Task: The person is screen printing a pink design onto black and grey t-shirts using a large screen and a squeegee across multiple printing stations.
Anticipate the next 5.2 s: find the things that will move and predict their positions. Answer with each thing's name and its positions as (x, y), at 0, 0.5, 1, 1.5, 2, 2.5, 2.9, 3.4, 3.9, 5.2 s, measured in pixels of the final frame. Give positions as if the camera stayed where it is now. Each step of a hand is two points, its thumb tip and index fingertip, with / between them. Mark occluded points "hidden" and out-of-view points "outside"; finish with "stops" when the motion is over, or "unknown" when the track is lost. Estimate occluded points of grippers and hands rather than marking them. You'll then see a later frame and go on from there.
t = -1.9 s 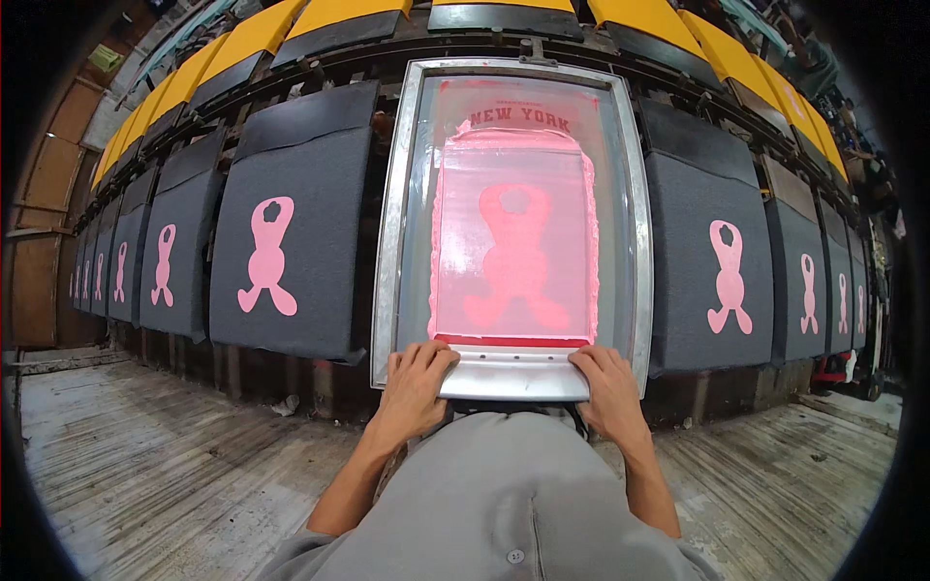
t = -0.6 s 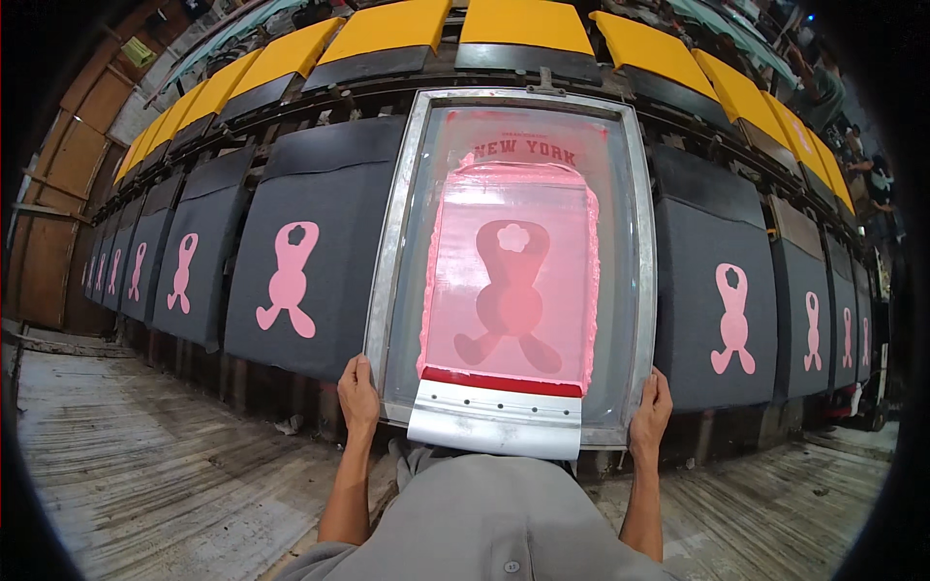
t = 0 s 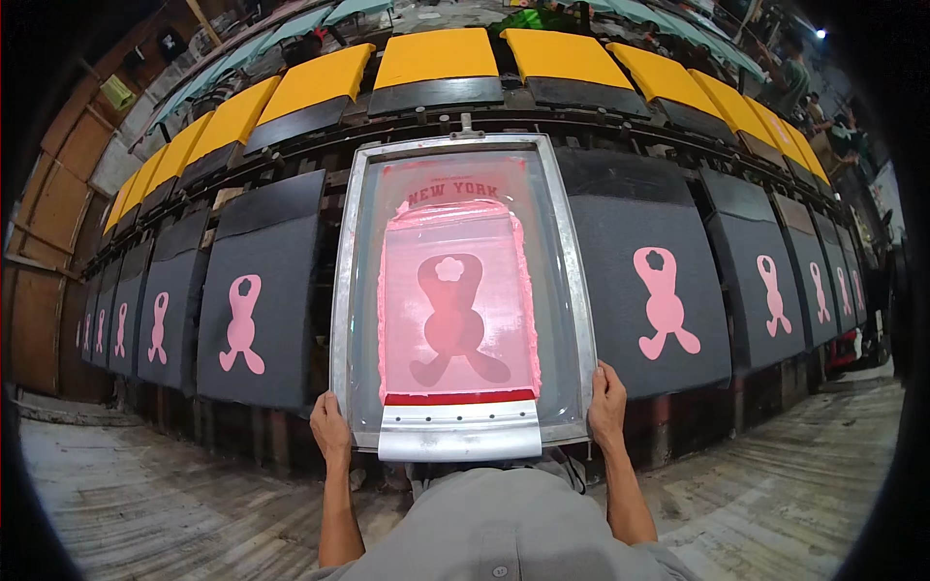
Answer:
metal squeegee with red blade: (459, 426) (435, 418) (437, 415) (445, 405) (443, 364) (440, 250) (441, 228) (443, 239) (442, 305) (443, 421)
left hand: (328, 393)/(334, 393) (311, 380)/(318, 382) (353, 416)/(347, 387) (378, 419)/(389, 393) (371, 371)/(383, 356) (380, 259)/(389, 244) (379, 238)/(388, 222) (380, 250)/(389, 238) (377, 313)/(386, 301) (371, 440)/(369, 405)
right hand: (602, 370)/(596, 362) (574, 366)/(572, 360) (521, 415)/(530, 378) (514, 419)/(497, 392) (518, 368)/(503, 352) (501, 251)/(487, 236) (501, 224)/(488, 216) (509, 237)/(495, 229) (516, 305)/(498, 293) (531, 413)/(539, 380)

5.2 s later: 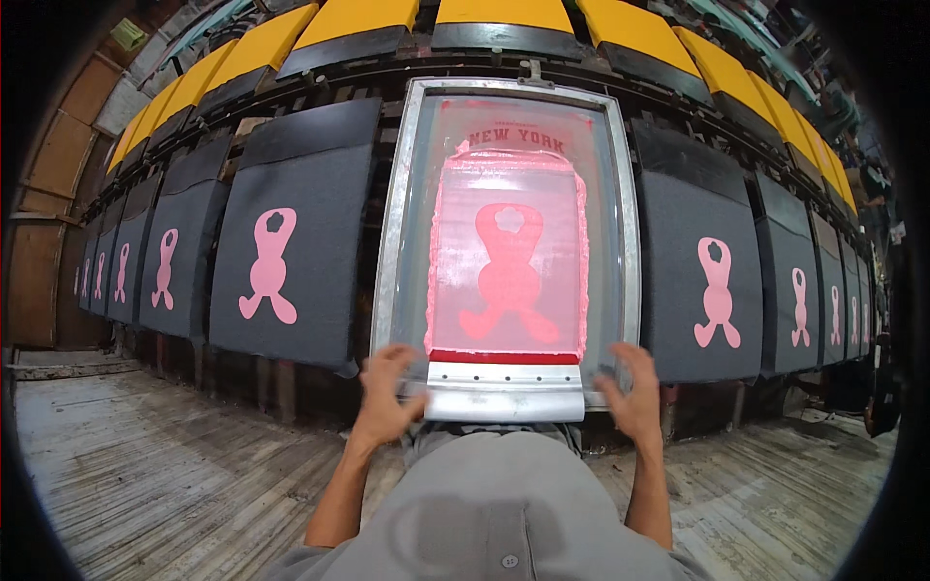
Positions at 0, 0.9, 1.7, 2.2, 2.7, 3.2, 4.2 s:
aluminium printing screen with pink bunny stencil: (510, 237) (507, 237) (319, 238) (320, 233) stops
metal squeegee with red blade: (506, 386) (497, 387) (291, 366) (290, 359) (278, 358) (278, 350) (294, 192)
left hand: (424, 403)/(424, 364) (357, 341)/(361, 341) (209, 328)/(219, 331) (212, 319)/(222, 322) (239, 374)/(243, 345) (233, 351)/(241, 333) (253, 204)/(259, 191)
right hand: (596, 385)/(607, 352) (641, 350)/(636, 342) (411, 339)/(422, 331) (401, 330)/(411, 328) (319, 391)/(312, 353) (327, 370)/(313, 345) (341, 191)/(332, 180)

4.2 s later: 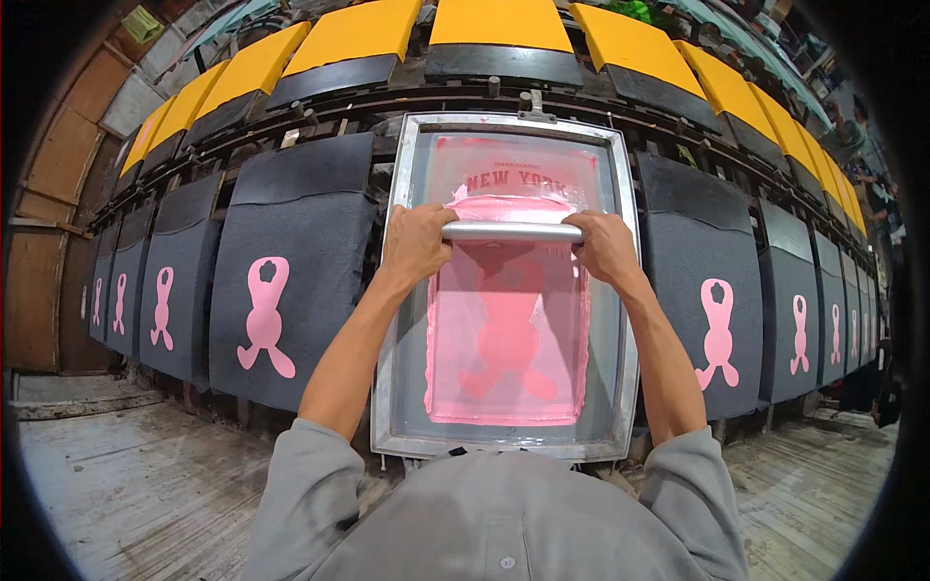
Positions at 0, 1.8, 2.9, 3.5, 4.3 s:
metal squeegee with red blade: (511, 234) (605, 344) (514, 226) (520, 218) (516, 350)
left hand: (445, 239)/(454, 223) (591, 287)/(607, 292) (446, 228)/(459, 213) (447, 218)/(456, 210) (440, 356)/(452, 341)
right hand: (578, 244)/(563, 229) (586, 419)/(605, 412) (581, 239)/(568, 222) (583, 227)/(572, 216) (585, 358)/(572, 339)

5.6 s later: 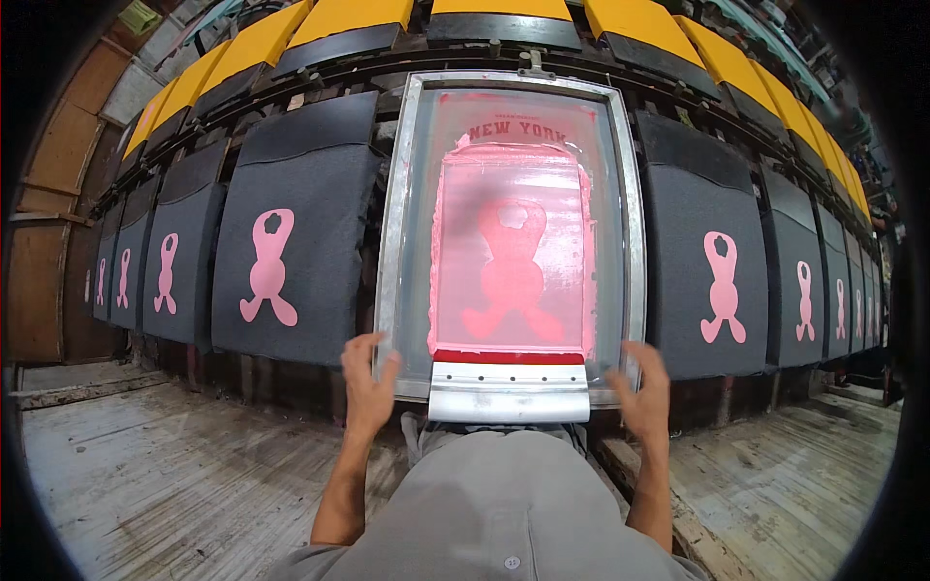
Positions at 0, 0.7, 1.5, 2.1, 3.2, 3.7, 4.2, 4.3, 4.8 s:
aluminium printing screen with pink bunny stencil: (511, 232) (514, 234) (421, 232) (315, 237) (325, 231) stops
metal squeegee with red blade: (509, 388) (506, 385) (414, 388) (299, 364) (286, 359) (287, 361) (292, 202) (296, 204) (303, 172)
left hand: (408, 371)/(400, 342) (368, 337)/(370, 330) (284, 342)/(292, 334) (211, 325)/(219, 321) (239, 371)/(244, 345) (232, 357)/(240, 342) (248, 224)/(252, 210) (255, 215)/(259, 203) (256, 190)/(264, 175)
right hand: (605, 388)/(616, 354) (643, 342)/(638, 336) (571, 343)/(567, 334) (417, 329)/(423, 322) (324, 391)/(309, 356) (326, 379)/(316, 352) (333, 208)/(325, 195) (343, 207)/(331, 192) (348, 168)/(343, 159)

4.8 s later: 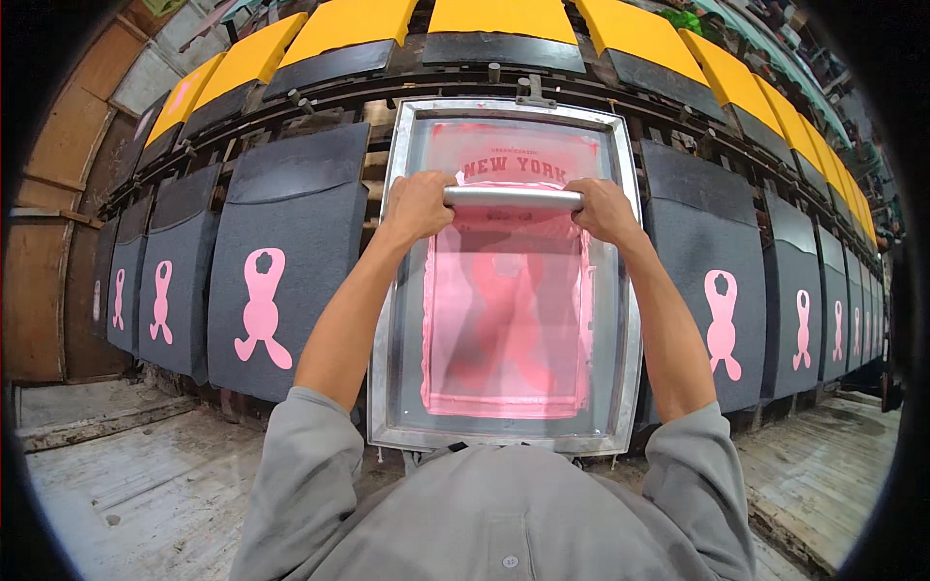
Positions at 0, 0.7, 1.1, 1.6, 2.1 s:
metal squeegee with red blade: (513, 200) (512, 291) (508, 354) (507, 414) (503, 436)
left hand: (445, 210)/(452, 192) (437, 296)/(446, 284) (436, 359)/(446, 345) (433, 420)/(444, 404) (440, 464)/(443, 416)
right hand: (579, 210)/(566, 197) (583, 300)/(569, 283) (582, 364)/(567, 343) (581, 421)/(565, 401) (569, 458)/(571, 412)

